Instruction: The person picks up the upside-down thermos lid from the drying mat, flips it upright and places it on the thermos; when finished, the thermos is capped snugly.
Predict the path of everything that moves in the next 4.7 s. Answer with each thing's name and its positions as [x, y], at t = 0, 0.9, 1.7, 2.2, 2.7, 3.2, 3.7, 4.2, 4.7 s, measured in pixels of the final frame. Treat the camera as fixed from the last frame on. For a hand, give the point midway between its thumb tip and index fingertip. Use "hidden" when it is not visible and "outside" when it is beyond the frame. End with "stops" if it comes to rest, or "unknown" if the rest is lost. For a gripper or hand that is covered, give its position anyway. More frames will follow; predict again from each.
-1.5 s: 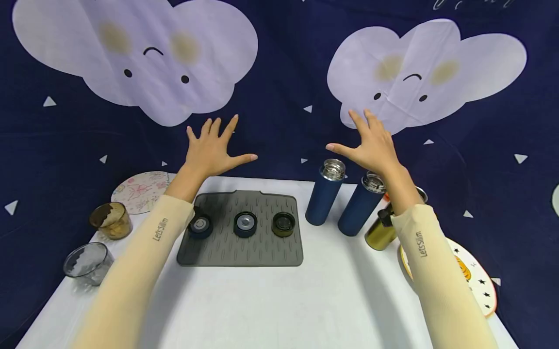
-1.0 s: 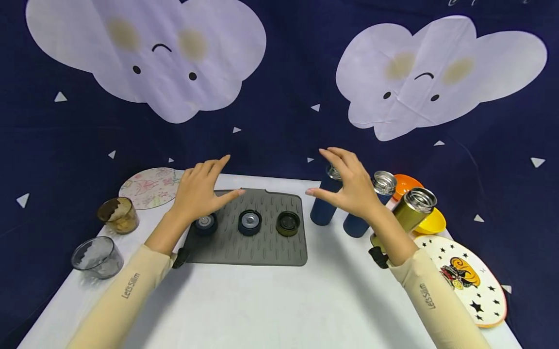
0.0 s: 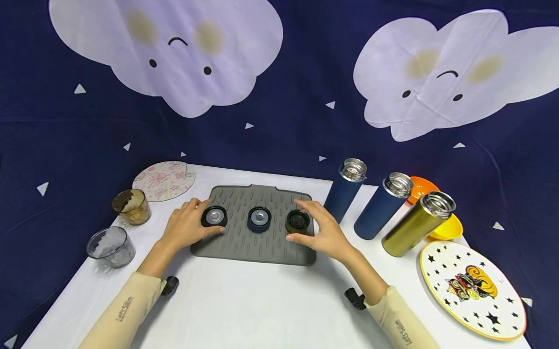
blue thermos lid with dark top: [214, 217] [229, 214] [258, 223] [262, 227] [268, 224] [266, 230] [265, 220] [280, 191] [310, 170]
left hand: [216, 214] [232, 216] [261, 225] [265, 229] [263, 216] [269, 229] [268, 221] [285, 191] [316, 169]
right hand: [291, 219] [271, 227] [270, 225] [272, 227] [276, 227] [275, 233] [280, 226] [321, 198] [348, 189]

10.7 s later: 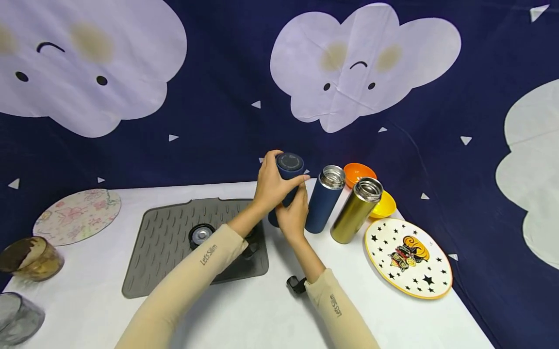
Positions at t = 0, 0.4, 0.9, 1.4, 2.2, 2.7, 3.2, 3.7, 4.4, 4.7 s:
left hand: [295, 165] [287, 162] [290, 161] [286, 160] [292, 167] [288, 162] [290, 167] [290, 166] [287, 165] [249, 178]

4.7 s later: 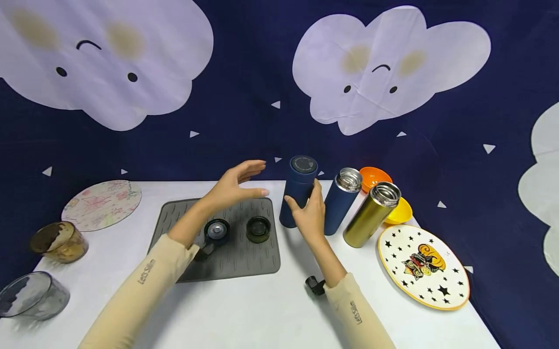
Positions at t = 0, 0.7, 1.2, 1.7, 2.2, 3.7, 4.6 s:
blue thermos lid with silver top: [217, 231] [217, 231] [214, 232] [219, 226] [226, 234] [233, 237] [272, 206]
left hand: [266, 176] [218, 224] [220, 232] [227, 227] [235, 233] [241, 238] [278, 208]
right hand: [300, 187] [295, 207] [259, 220] [243, 229] [242, 235] [248, 240] [310, 209]

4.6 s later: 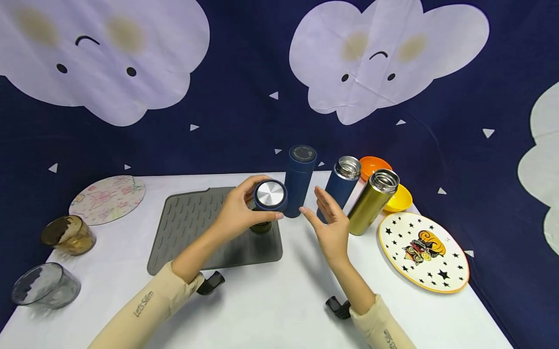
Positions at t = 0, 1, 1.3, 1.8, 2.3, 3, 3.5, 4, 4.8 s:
blue thermos lid with silver top: [270, 196] [352, 158] [352, 159] [352, 161] stops
left hand: [278, 198] [358, 158] [358, 159] stops
right hand: [310, 199] [346, 182] [346, 185] [345, 183] [346, 183] [345, 182] [342, 185] stops

